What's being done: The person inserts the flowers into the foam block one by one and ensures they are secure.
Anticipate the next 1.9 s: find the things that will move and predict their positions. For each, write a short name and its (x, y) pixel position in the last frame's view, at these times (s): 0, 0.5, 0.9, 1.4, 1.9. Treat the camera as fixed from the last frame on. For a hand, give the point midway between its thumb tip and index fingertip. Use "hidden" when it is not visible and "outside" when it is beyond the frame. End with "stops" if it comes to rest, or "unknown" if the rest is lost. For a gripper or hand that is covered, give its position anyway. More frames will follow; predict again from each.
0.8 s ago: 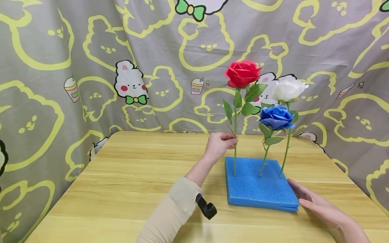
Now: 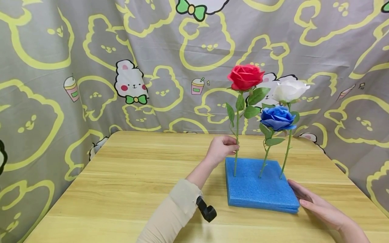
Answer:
red artificial rose: (241, 104) (244, 106) (247, 111) (247, 113) hidden
left hand: (240, 146) (241, 149) (242, 153) (242, 154) unknown

